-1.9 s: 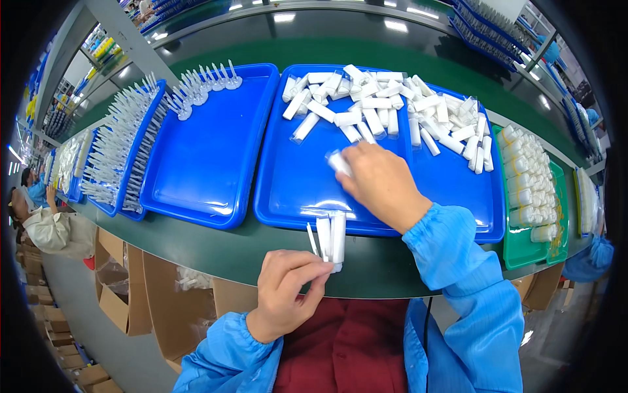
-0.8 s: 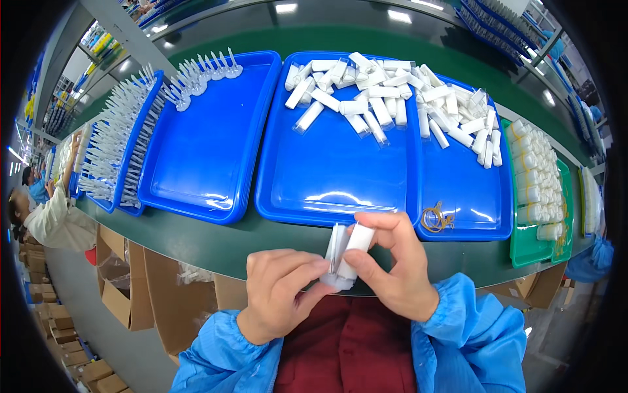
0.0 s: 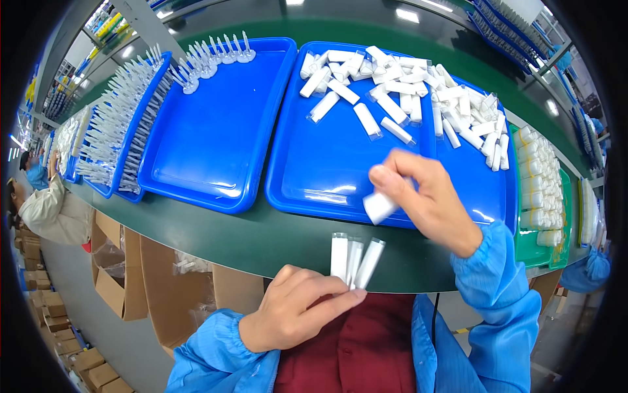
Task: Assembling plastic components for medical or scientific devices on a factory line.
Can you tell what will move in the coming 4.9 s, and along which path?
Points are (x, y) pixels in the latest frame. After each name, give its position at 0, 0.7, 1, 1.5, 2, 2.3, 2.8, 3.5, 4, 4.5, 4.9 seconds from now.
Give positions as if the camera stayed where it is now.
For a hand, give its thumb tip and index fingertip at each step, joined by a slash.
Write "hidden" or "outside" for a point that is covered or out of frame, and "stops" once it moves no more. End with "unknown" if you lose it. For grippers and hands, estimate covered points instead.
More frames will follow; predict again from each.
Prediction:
clear four-pronged holder assembly: (352, 269) (378, 284) (378, 289) (384, 272) (373, 280) (370, 273) (356, 254) (392, 251) (337, 233) (373, 279) (392, 277)
white insert in clear sleeve: (384, 203) (408, 253) (404, 272) hidden hidden hidden hidden hidden hidden hidden hidden
yellow rubber band: hidden hidden hidden hidden hidden hidden (464, 193) (499, 269) (401, 277) (401, 286) (419, 276)
left hand: (337, 301)/(360, 293) (357, 322)/(381, 311) (355, 324)/(379, 315) (363, 302)/(373, 278) (398, 294)/(400, 268) (397, 298)/(391, 284) (399, 272)/(382, 256) (424, 276)/(404, 269) (383, 240)/(365, 241) (401, 286)/(387, 274) (409, 304)/(400, 290)
right hand: (372, 174)/(379, 187) (381, 224)/(400, 245) (378, 248)/(402, 253) (377, 261)/(400, 265) (372, 310)/(386, 256) (434, 249)/(439, 218) (469, 205)/(477, 200) (470, 247)/(479, 231) (428, 263)/(432, 250) (407, 275)/(416, 271) (392, 298)/(422, 238)

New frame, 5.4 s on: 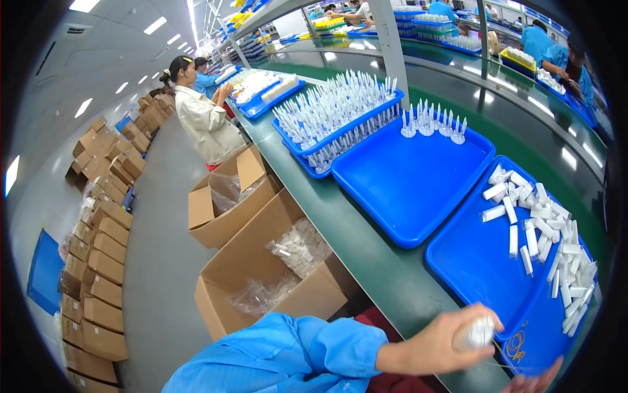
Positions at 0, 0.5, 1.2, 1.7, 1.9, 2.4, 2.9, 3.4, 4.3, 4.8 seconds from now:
clear four-pronged holder assembly: (474, 334) (483, 388) (489, 387) (479, 380) (467, 371) (470, 376) hidden hidden hidden hidden
clear four-pronged holder assembly: (458, 132) (458, 132) (458, 132) (458, 132) (458, 132) (458, 132) (458, 132) (459, 129) (460, 125) (480, 268)
white insert in clear sleeve: (526, 260) (526, 260) (526, 260) (526, 260) (526, 260) (526, 260) (526, 260) (526, 260) (498, 292) (524, 301)
yellow rubber band: (510, 367) hidden hidden hidden hidden (467, 374) hidden hidden hidden hidden
left hand: (488, 357)/(494, 338) outside/(511, 364) (488, 377)/(536, 339) (501, 364)/(525, 329) (498, 324)/(501, 333) (489, 339)/(492, 347) (470, 331)/(471, 330) (471, 331)/(474, 328) (458, 145)/(464, 141) (453, 287)/(472, 282)

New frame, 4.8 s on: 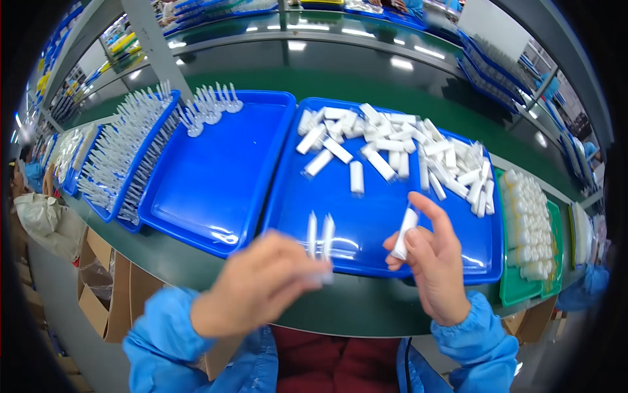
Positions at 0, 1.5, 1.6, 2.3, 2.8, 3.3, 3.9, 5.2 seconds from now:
clear four-pronged holder assembly: (319, 251) (342, 288) (346, 290) (352, 305) (326, 246) (345, 273) (377, 314) (302, 256)
white insert in clear sleeve: (405, 233) (357, 279) (360, 281) hidden hidden hidden hidden hidden
white insert in clear sleeve: (356, 178) (375, 236) (377, 240) (371, 302) (334, 241) hidden hidden hidden
white insert in clear sleeve: (379, 163) (379, 163) (379, 163) (379, 163) (367, 193) (387, 213) (407, 291) (313, 248)
left hand: (309, 273)/(324, 261) (339, 315)/(351, 309) (343, 319)/(356, 313) (348, 327)/(346, 315) (328, 281)/(343, 271) (339, 309)/(358, 298) (358, 356)/(382, 346) (315, 285)/(321, 275)
right hand: (408, 234)/(410, 201) (382, 216)/(370, 193) (383, 224)/(371, 202) (371, 298)/(376, 262) (382, 209)/(376, 192) (397, 227)/(395, 221) (406, 257)/(407, 272) (324, 165)/(313, 159)

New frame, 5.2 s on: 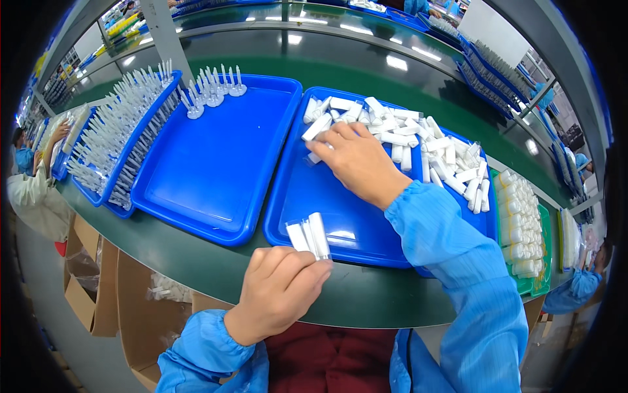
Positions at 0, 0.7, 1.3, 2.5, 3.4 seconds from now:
clear four-pronged holder assembly: (311, 243) (373, 291) (420, 297) (387, 311) (427, 329)
white insert in clear sleeve: (318, 154) (385, 250) (399, 296) hidden hidden
left hand: (318, 274)/(327, 263) (348, 325)/(376, 313) (368, 321)/(388, 304) (386, 320)/(371, 317) (415, 323)/(416, 306)
right hand: (329, 154)/(317, 147) (391, 236)/(385, 212) (389, 297)/(407, 266) (429, 246)/(435, 243) (374, 338)/(398, 275)

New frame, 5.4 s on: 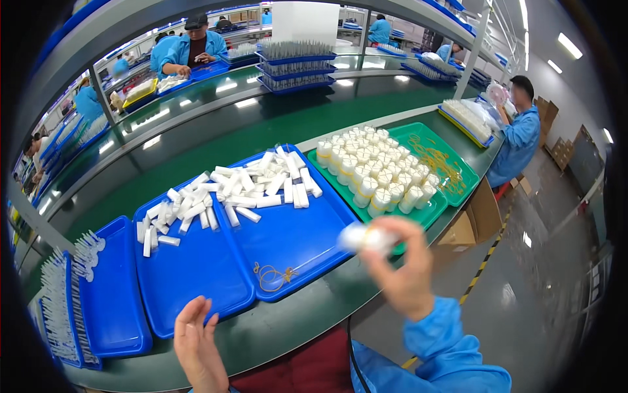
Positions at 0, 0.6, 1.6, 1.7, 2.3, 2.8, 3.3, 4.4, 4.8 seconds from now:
clear four-pronged holder assembly: (366, 239) (400, 196) (402, 209) stops
clear four-pronged holder assembly: (97, 241) (97, 241) (96, 230) (95, 232) (217, 338) (219, 338) (183, 331) (204, 343) (193, 331)
white insert in clear sleeve: (169, 241) (169, 241) (207, 280) (207, 277) (237, 298) (233, 299) (198, 324) (227, 339) hidden
white insert in clear sleeve: hidden hidden (151, 241) (151, 241) (151, 241) (151, 241) (151, 241) (234, 306) (223, 322)
left hand: (187, 323)/(199, 298) (194, 316)/(192, 304) (108, 241)/(106, 231) (110, 243)/(107, 235) (242, 358)/(236, 346) (244, 360)/(239, 350) (212, 354)/(203, 342) (236, 369)/(234, 360) (226, 355)/(216, 351)
right hand: (362, 261)/(375, 232) (378, 215)/(384, 195) (219, 283)/(201, 269) (217, 288)/(195, 265) (226, 289)/(225, 274) (226, 300)/(221, 270) (199, 326)/(182, 298) (206, 285)/(230, 301) (207, 315)/(219, 314)

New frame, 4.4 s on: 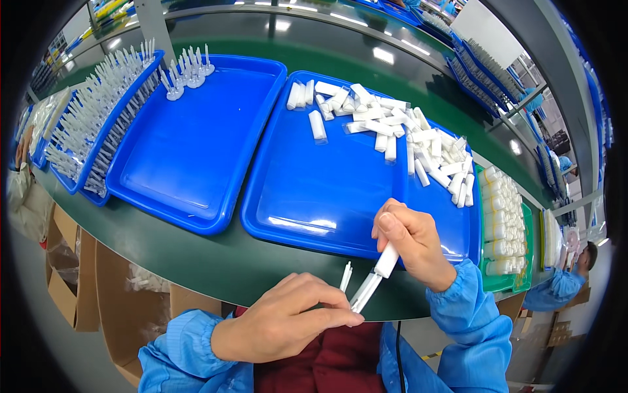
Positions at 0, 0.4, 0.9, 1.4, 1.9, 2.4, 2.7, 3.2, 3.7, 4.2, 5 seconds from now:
clear four-pronged holder assembly: (355, 290) (345, 266) (273, 222) (334, 278) (358, 288) (308, 237) (298, 228) (270, 242) (350, 290) (406, 302) (416, 324)
white insert in clear sleeve: (389, 257) (370, 270) (306, 227) hidden hidden hidden hidden hidden hidden hidden hidden
white insert in clear sleeve: (317, 126) (317, 126) (309, 135) (376, 232) (365, 288) (322, 233) hidden hidden hidden hidden hidden
white insert in clear sleeve: hidden hidden hidden hidden hidden hidden (338, 194) (352, 216) (369, 242) (389, 274) hidden
left hand: (333, 322)/(360, 319) (331, 302)/(342, 299) (298, 268)/(295, 255) (328, 312)/(349, 308) (339, 308)/(351, 295) (317, 271)/(327, 263) (306, 271)/(322, 258) (298, 278)/(312, 259) (337, 321)/(360, 310) (349, 326)/(376, 319) (377, 329)/(377, 319)
right hand: (378, 218)/(379, 247) (357, 251)/(369, 257) (321, 148)/(326, 135) (379, 175)/(374, 215) (369, 239)/(373, 254) (382, 109)/(393, 86) (362, 152)/(365, 127) (346, 213)/(322, 189) (384, 224)/(374, 199) (386, 267)/(389, 241) (353, 346)/(368, 300)

